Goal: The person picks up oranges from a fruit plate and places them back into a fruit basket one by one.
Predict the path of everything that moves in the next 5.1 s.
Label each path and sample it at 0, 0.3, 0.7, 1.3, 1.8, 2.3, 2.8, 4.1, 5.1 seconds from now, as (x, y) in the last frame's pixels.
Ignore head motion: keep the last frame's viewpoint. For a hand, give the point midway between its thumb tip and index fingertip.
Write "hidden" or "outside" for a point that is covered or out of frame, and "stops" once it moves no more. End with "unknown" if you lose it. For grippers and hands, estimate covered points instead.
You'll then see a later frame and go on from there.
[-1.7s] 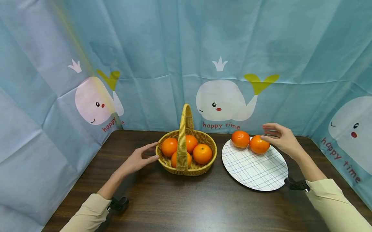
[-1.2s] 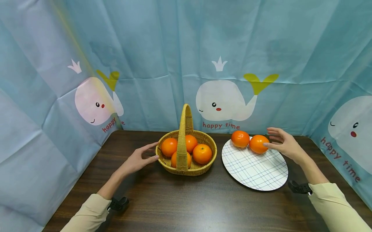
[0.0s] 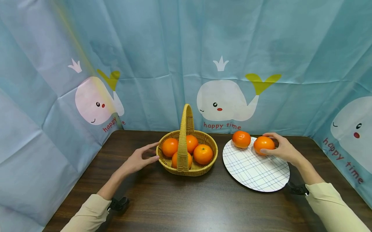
orange: (264, 146) (265, 144) (264, 140) (258, 135) (248, 135) (234, 135) (222, 137) (205, 135) (203, 135)
right hand: (260, 144) (262, 141) (262, 138) (255, 133) (245, 132) (231, 134) (218, 136) (201, 133) (232, 130)

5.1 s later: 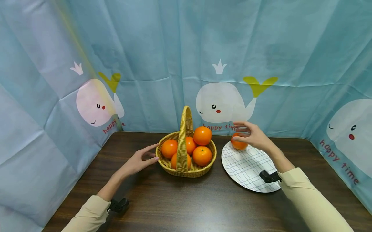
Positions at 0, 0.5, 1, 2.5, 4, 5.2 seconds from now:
orange: (239, 141) (239, 141) (239, 141) (247, 144) (220, 142) (201, 154)
right hand: (231, 131) (244, 134) (241, 136) (242, 142) (216, 142) (196, 157)

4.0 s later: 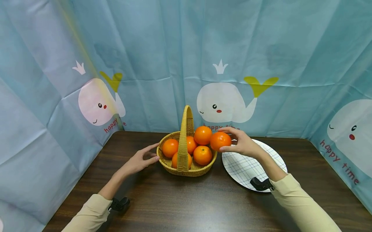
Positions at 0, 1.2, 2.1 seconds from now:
orange: (220, 142) (202, 153) (198, 159)
right hand: (216, 141) (197, 156) (204, 158)

